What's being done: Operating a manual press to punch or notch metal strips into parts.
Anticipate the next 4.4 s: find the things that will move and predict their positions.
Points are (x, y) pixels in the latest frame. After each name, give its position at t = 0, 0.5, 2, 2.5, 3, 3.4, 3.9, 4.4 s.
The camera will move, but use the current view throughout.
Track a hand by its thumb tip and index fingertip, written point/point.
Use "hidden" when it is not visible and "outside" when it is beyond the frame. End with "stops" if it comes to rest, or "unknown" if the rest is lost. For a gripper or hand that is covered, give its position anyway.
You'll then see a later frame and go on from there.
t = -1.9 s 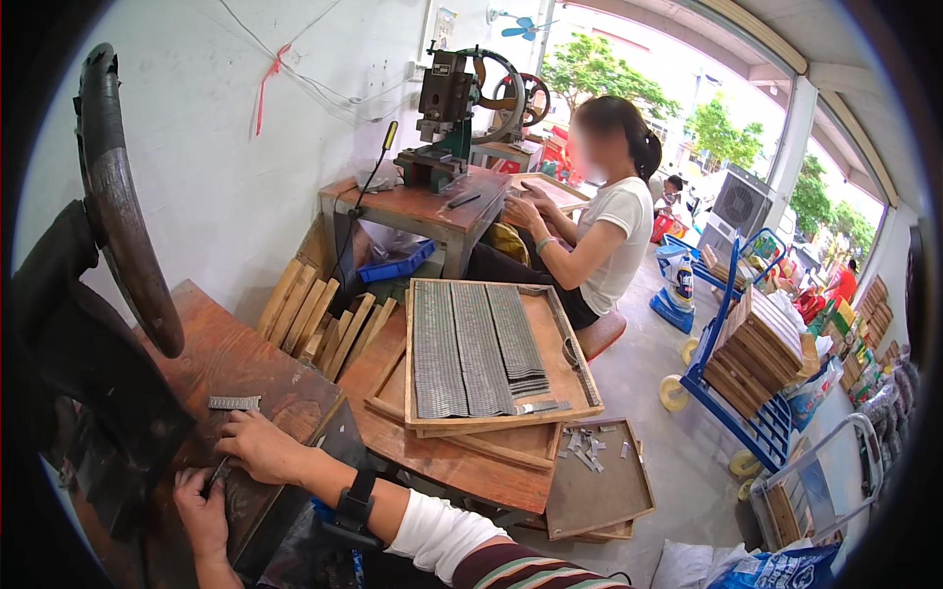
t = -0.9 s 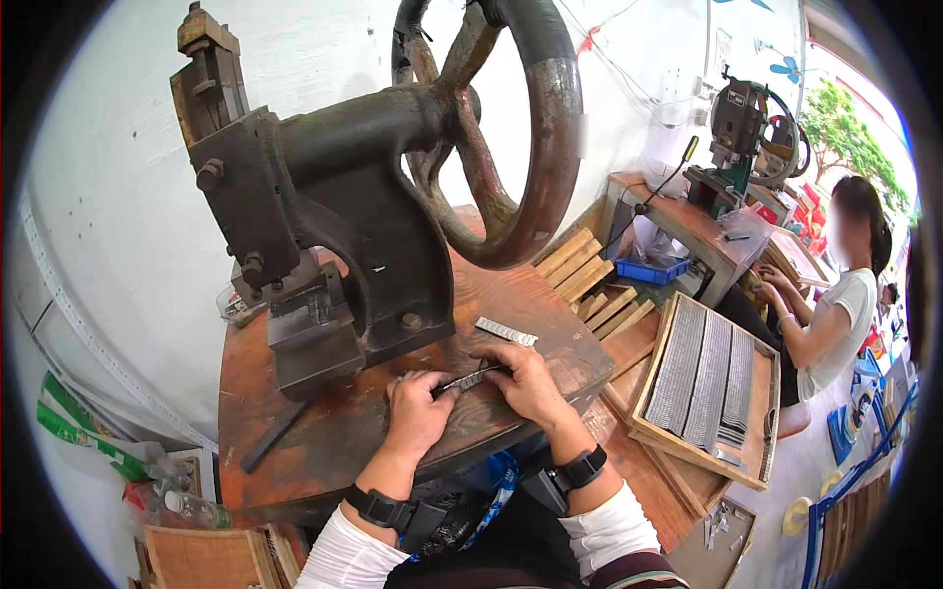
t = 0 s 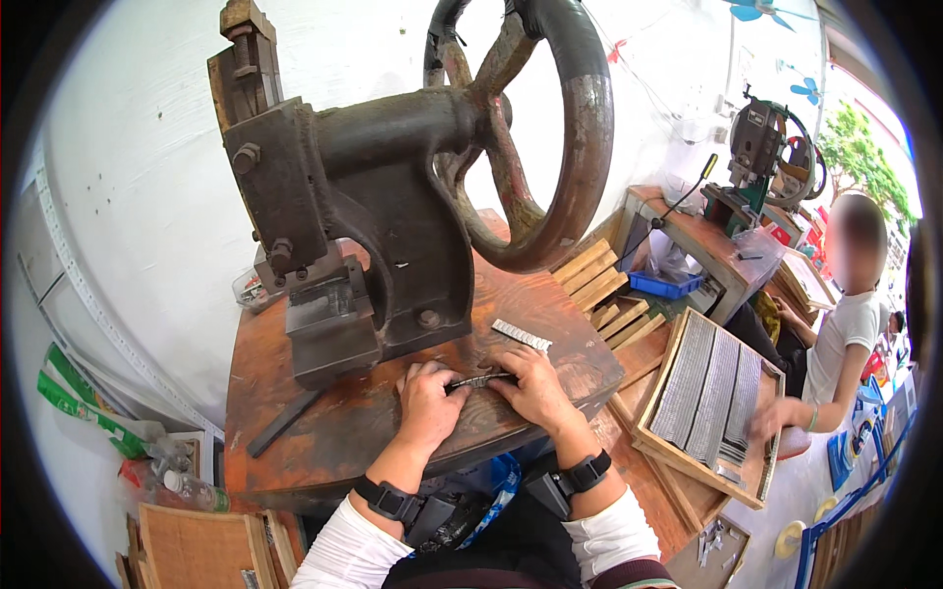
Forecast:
silver metal link strip: (477, 380) (478, 381) (494, 396) (495, 396) (495, 397) (486, 394) (485, 381) (483, 368)
left hand: (465, 389)/(458, 382) (469, 388)/(463, 381) (487, 407)/(483, 393) (483, 407)/(482, 386) (481, 408)/(475, 389) (455, 377)/(449, 360) (214, 568)/(205, 560) (271, 588)/(254, 581)
right hand: (488, 385)/(483, 368) (505, 382)/(499, 369) (521, 397)/(511, 384) (519, 403)/(510, 383) (517, 405)/(512, 386) (516, 390)/(516, 371) (509, 338)/(507, 323) (546, 319)/(543, 312)

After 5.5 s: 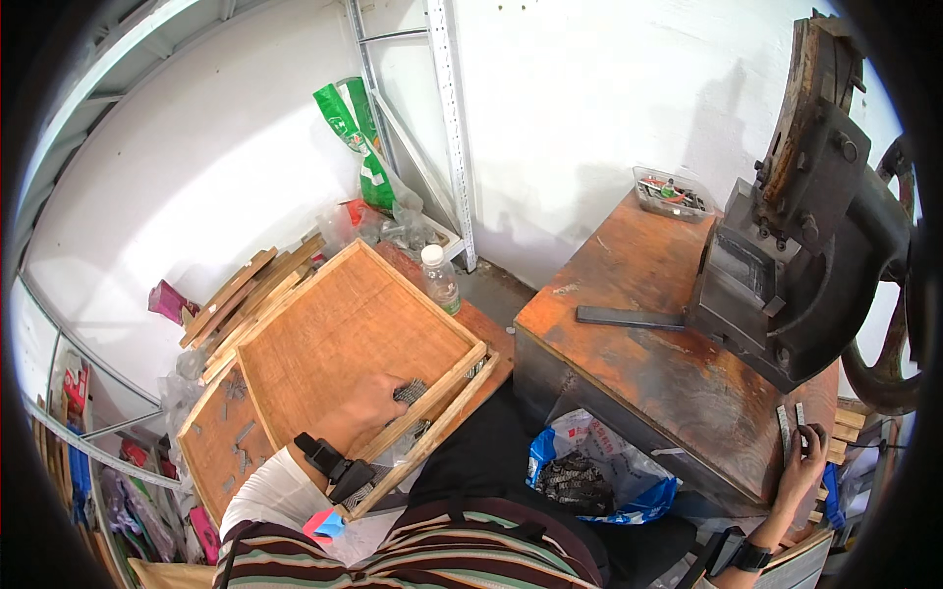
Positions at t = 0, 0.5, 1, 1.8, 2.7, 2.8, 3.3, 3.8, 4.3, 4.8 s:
bundle of metal link strips: (408, 392) (387, 370) (691, 396) (705, 374) (744, 253) (745, 254) stops
flat dark steel bar: (631, 318) (631, 318) (631, 318) (631, 318) (631, 318) (631, 318) (713, 266) (739, 263) (744, 265) (747, 264)
left hand: (408, 407)/(409, 387) (388, 383)/(384, 372) (659, 404)/(673, 384) (678, 387)/(692, 353) (693, 279)/(686, 251) (650, 312)/(650, 280) (688, 276)/(667, 252) (726, 264)/(704, 240) (729, 267)/(705, 233) (731, 270)/(689, 204)
right hand: (799, 437)/(803, 431) (795, 438)/(800, 432) (716, 445)/(734, 420) (706, 401)/(726, 371) (762, 293)/(763, 292) (762, 289)/(763, 291) (773, 375)/(780, 364) (763, 381)/(770, 371) (758, 383)/(766, 373) unknown

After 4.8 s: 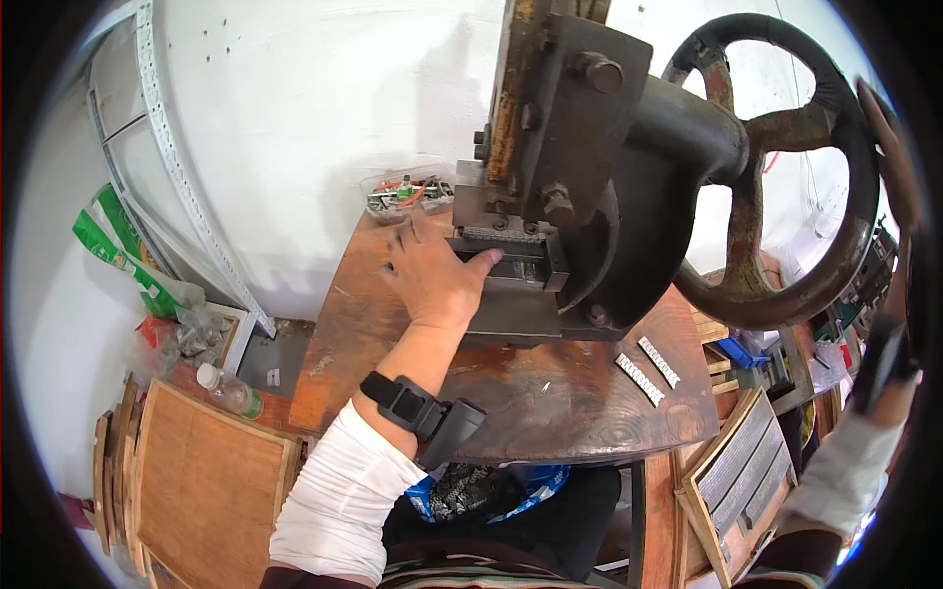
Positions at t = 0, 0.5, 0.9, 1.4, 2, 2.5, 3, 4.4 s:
bundle of metal link strips: (504, 234) (504, 234) (504, 234) (504, 234) (504, 234) (506, 238) (502, 241) (513, 408)
flat dark steel bar: (498, 249) (496, 252) (495, 248) (504, 244) (382, 360) hidden hidden (392, 359)
left hand: (487, 254)/(411, 209) (484, 256)/(405, 204) (489, 254)/(408, 204) (496, 249)/(421, 196) (371, 368)/(346, 346) (483, 247)/(471, 226) (484, 253)/(474, 233) (494, 432)/(488, 399)
right hand: (844, 80)/(835, 92) (729, 282)/(777, 278) (820, 272)/(815, 264) unknown

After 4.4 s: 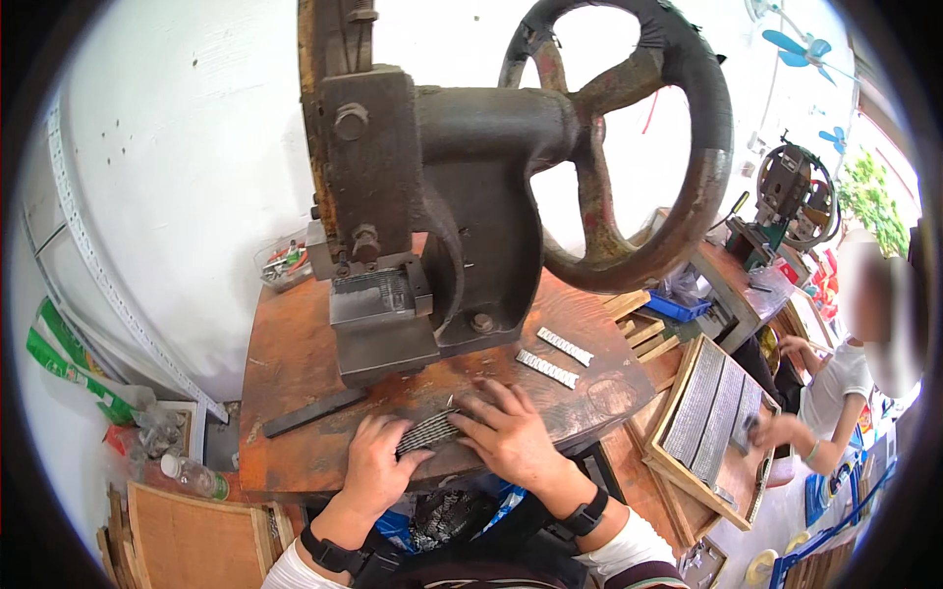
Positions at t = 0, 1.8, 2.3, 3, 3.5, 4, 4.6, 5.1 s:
bundle of metal link strips: (427, 430) (428, 438) (439, 423) (410, 532) (469, 523) hidden hidden hidden
left hand: (427, 455)/(410, 427) (426, 455)/(402, 400) (443, 438)/(431, 409) (401, 518)/(421, 519) (478, 536)/(482, 517) (532, 380)/(530, 364) (526, 389)/(522, 378) (525, 387)/(522, 378)
right hand: (466, 438)/(444, 412) (451, 451)/(427, 432) (507, 420)/(500, 395) (592, 367)/(594, 359) (577, 376)/(575, 364) (562, 381)/(562, 371) (565, 383)/(561, 368) (575, 354)/(579, 342)

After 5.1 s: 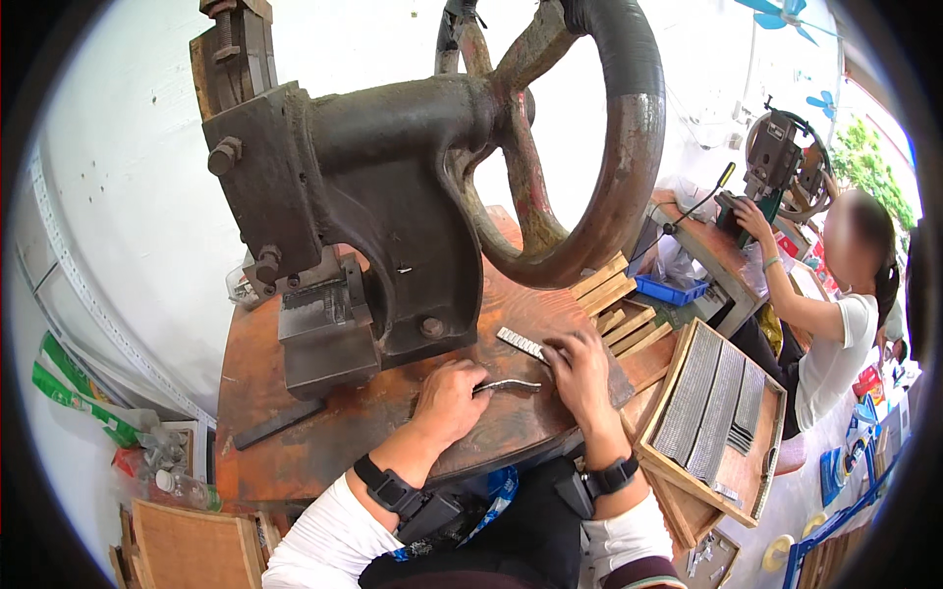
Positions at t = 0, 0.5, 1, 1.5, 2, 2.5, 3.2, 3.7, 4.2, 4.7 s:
silver metal link strip: (526, 346) (505, 360) (513, 386) stops
left hand: (489, 391)/(485, 382) (494, 386)/(487, 365) (499, 399)/(485, 374) (494, 403)/(492, 387) (488, 399)/(488, 374) (486, 399)/(489, 379) (498, 408)/(498, 393) (500, 408)/(497, 393) (495, 389)/(501, 379) (490, 395)/(495, 384)
right hand: (541, 354)/(546, 341) (519, 367)/(514, 357) (528, 400)/(523, 363) (526, 396)/(524, 367) (533, 389)/(531, 362) (528, 397)/(530, 378) (529, 401)/(530, 387) (528, 400)/(530, 386) stops

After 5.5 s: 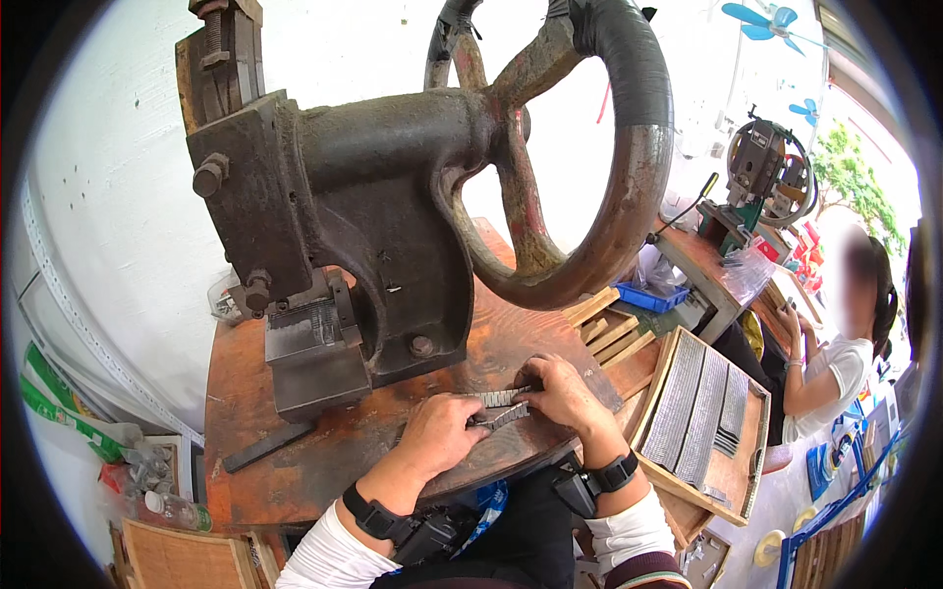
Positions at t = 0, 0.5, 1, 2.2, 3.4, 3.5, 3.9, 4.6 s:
left hand: (485, 430)/(479, 415) (485, 437)/(484, 424) (482, 424)/(486, 412) (483, 425)/(481, 403) (478, 418)/(476, 402) stops
right hand: (520, 396)/(520, 382) (525, 393)/(522, 382) (526, 394)/(521, 378) (520, 421)/(518, 393) (522, 409)/(518, 390) stops

